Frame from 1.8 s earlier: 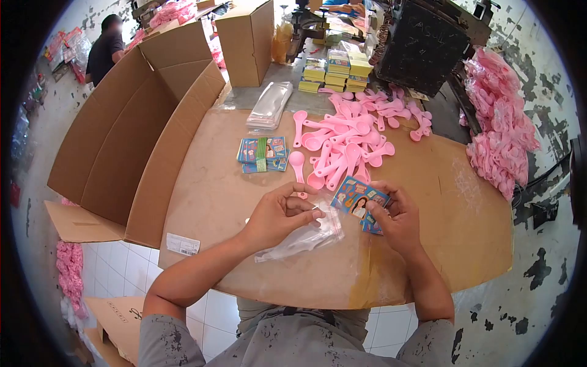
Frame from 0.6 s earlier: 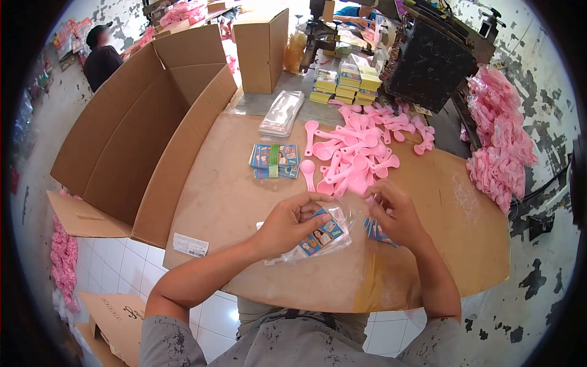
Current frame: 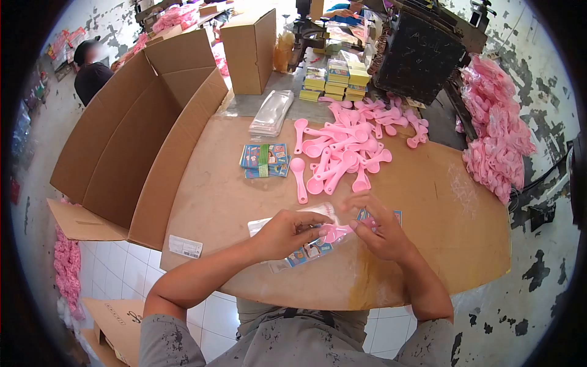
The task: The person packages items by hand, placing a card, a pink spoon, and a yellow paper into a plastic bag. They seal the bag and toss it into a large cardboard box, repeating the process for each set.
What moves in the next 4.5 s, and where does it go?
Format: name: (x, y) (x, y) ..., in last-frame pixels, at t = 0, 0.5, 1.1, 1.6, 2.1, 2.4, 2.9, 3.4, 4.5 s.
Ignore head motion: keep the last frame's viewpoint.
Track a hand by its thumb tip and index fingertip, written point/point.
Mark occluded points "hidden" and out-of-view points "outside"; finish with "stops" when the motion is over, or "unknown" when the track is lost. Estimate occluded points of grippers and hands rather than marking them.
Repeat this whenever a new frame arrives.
blue picture card with yellow back: (307, 251) (309, 249) (318, 260) (320, 258) (321, 256) (317, 253) (311, 262) (316, 253) (327, 232)
clear plastic bag: (310, 246) (313, 244) (315, 252) (339, 252) (321, 247) (318, 245) (312, 255) (317, 243) (327, 230)
pink plastic spoon: (343, 229) (337, 229) (316, 255) (345, 258) (328, 237) (317, 254) (299, 279) hidden (321, 253)
left hand: (322, 234)/(328, 227) (325, 228)/(333, 212) (326, 242)/(337, 230) (329, 259)/(345, 229) (325, 242)/(336, 214) (321, 232)/(335, 212) (319, 238)/(328, 208) (319, 224)/(330, 203) (317, 216)/(325, 207)
right hand: (355, 222)/(345, 205) (358, 220)/(352, 215) (367, 230)/(341, 197) (363, 248)/(357, 241) (342, 217)/(340, 208) (338, 208)/(338, 199) (327, 220)/(328, 207) (461, 180)/(458, 175) (347, 217)/(342, 210)

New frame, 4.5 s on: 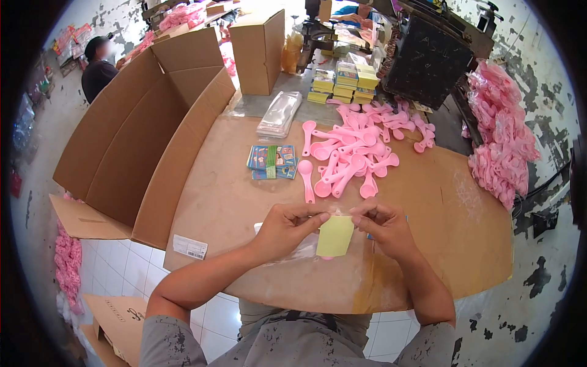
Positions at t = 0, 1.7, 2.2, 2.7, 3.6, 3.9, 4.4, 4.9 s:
blue picture card with yellow back: (392, 225) (392, 225) (392, 225) (392, 225) (378, 217) (351, 221) (357, 219) (318, 242)
clear plastic bag: (298, 249) (298, 249) (298, 249) (304, 242) (313, 232) (304, 237) (305, 239) (314, 242)

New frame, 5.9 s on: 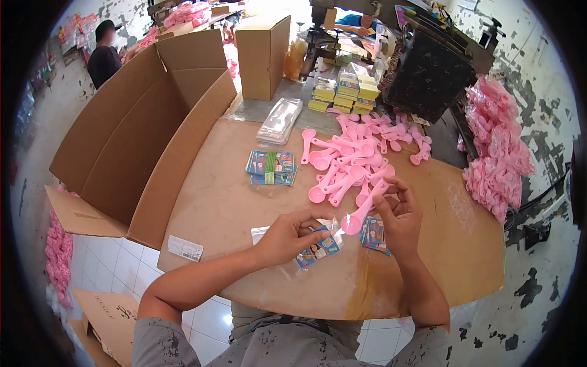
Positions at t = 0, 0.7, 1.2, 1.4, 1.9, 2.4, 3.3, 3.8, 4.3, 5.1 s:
blue picture card with yellow back: (317, 248) (309, 260) (321, 259) (323, 256) (328, 251) (329, 259) (331, 274) (332, 279) (333, 266) (334, 253)
clear plastic bag: (314, 246) (309, 255) (331, 261) (346, 258) (336, 243) (335, 244) (327, 269) (330, 274) (332, 257) (335, 247)
pink plastic spoon: (364, 208) (305, 261) (330, 261) (338, 261) (352, 240) (344, 237) hidden hidden hidden (328, 229)
left hand: (326, 235)/(331, 219) (326, 234)/(335, 225) (333, 264)/(340, 246) (330, 270)/(334, 257) (328, 238)/(335, 236) (330, 252)/(344, 224) (328, 251)/(339, 223) (331, 258)/(344, 229) (327, 244)/(341, 212) (326, 233)/(332, 224)
right hand: (375, 197)/(382, 177) (350, 227)/(344, 225) (362, 227)/(361, 220) (368, 227)/(366, 220) (373, 224)/(367, 193) (370, 228)/(369, 213) (335, 238)/(337, 225) (368, 216)/(371, 215) (468, 207)/(472, 190) (352, 238)/(347, 225)

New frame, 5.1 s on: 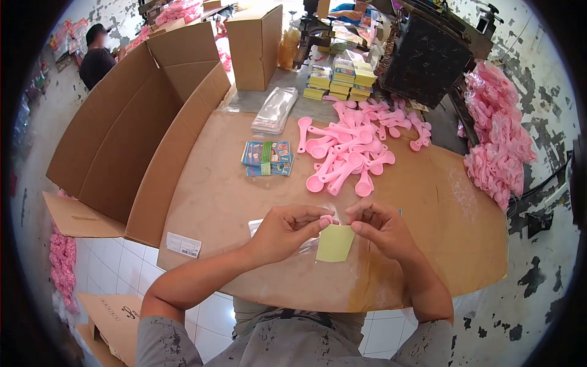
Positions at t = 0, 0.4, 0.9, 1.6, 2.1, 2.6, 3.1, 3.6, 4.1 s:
blue picture card with yellow back: (335, 243) (336, 244) (336, 245) (338, 232) (197, 79) hidden hidden hidden hidden
clear plastic bag: (335, 238) (336, 239) (336, 239) (338, 229) (199, 79) hidden hidden hidden hidden
pink plastic spoon: (327, 219) (329, 219) (327, 216) (323, 211) (190, 113) hidden hidden hidden hidden
blue picture card with yellow back: (380, 229) (380, 229) (380, 229) (380, 229) (380, 229) (384, 225) (353, 231) (346, 232) (366, 213)
clear plastic bag: (259, 228) (259, 228) (259, 228) (259, 228) (259, 228) (304, 234) (306, 234) (303, 237) (306, 233)
left hand: (325, 223)/(331, 214) (322, 220)/(330, 212) (320, 220)/(328, 213) (321, 218)/(329, 197) (222, 143)/(232, 124) (312, 225)/(313, 212) (312, 216)/(314, 206) (313, 217)/(311, 208) (314, 208)/(318, 192)
right hand: (352, 228)/(347, 214) (356, 224)/(352, 216) (356, 224)/(351, 216) (353, 228)/(347, 210) (385, 204)/(383, 189) (390, 218)/(391, 208) (358, 232)/(354, 223) (353, 237)/(347, 226) (365, 216)/(363, 199)

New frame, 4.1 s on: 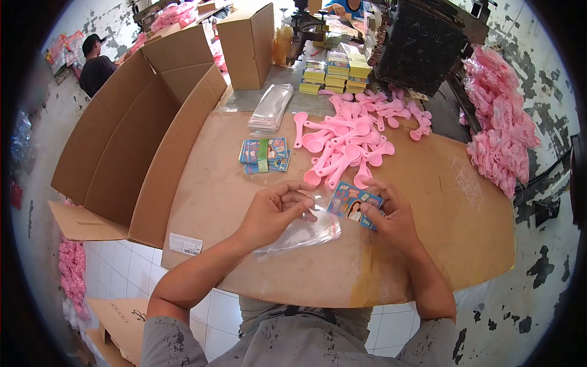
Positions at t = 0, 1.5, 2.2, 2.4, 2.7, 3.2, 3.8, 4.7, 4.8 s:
blue picture card with yellow back: (354, 204) (312, 241) (316, 242) (316, 240) (318, 245) (314, 249) (316, 254) (319, 262) (318, 262)
clear plastic bag: (301, 228) (308, 241) (310, 241) (311, 238) (309, 246) (300, 246) (319, 223) (306, 261) (305, 260)
pink plastic spoon: (362, 173) (370, 175) (354, 198) (361, 202) (352, 205) (309, 245) (341, 215) (302, 281) (299, 281)
left hand: (309, 202)/(313, 186) (323, 229)/(332, 212) (325, 231)/(333, 214) (324, 231)/(331, 214) (326, 232)/(333, 217) (323, 223)/(333, 216) (326, 243)/(338, 210) (319, 240)/(328, 212) (319, 241)/(330, 215)
right hand: (363, 209)/(360, 191) (373, 187)/(375, 172) (357, 204)/(358, 173) (365, 199)/(373, 165) (356, 205)/(369, 168) (351, 217)/(347, 198) (357, 213)/(358, 206) (335, 219)/(334, 205) (341, 214)/(340, 203)

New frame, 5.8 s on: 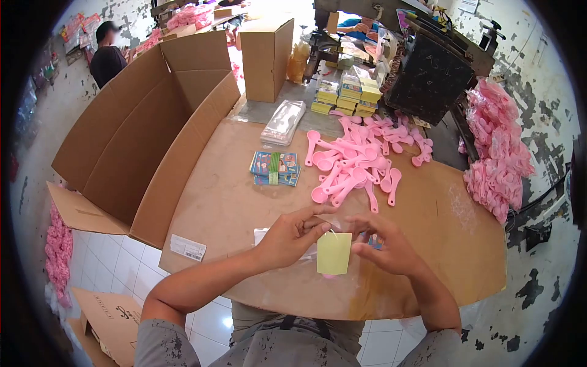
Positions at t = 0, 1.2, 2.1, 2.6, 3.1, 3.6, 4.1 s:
blue picture card with yellow back: (334, 253) (338, 247) (343, 231) (338, 220) hidden hidden hidden
clear plastic bag: (334, 247) (338, 244) (343, 232) (338, 220) hidden hidden hidden
pink plastic spoon: (329, 275) (333, 269) (338, 257) hidden hidden hidden hidden
blue picture card with yellow back: (376, 242) (376, 242) (376, 242) (376, 242) (384, 236) (384, 221) (367, 220)
clear plastic bag: (263, 237) (263, 237) (263, 237) (263, 237) (309, 245) (321, 238) (317, 246)
left hand: (326, 229)/(335, 210) (324, 229)/(333, 222) (326, 237)/(332, 225) (311, 215)/(312, 215) (317, 230)/(317, 213) (316, 229)/(317, 220) (328, 236)/(324, 202)
right hand: (355, 244)/(352, 222) (357, 233)/(350, 228) (355, 235)/(354, 215) (365, 231)/(363, 209) (393, 236)/(394, 219) (388, 226)/(392, 222) (373, 230)/(370, 211)

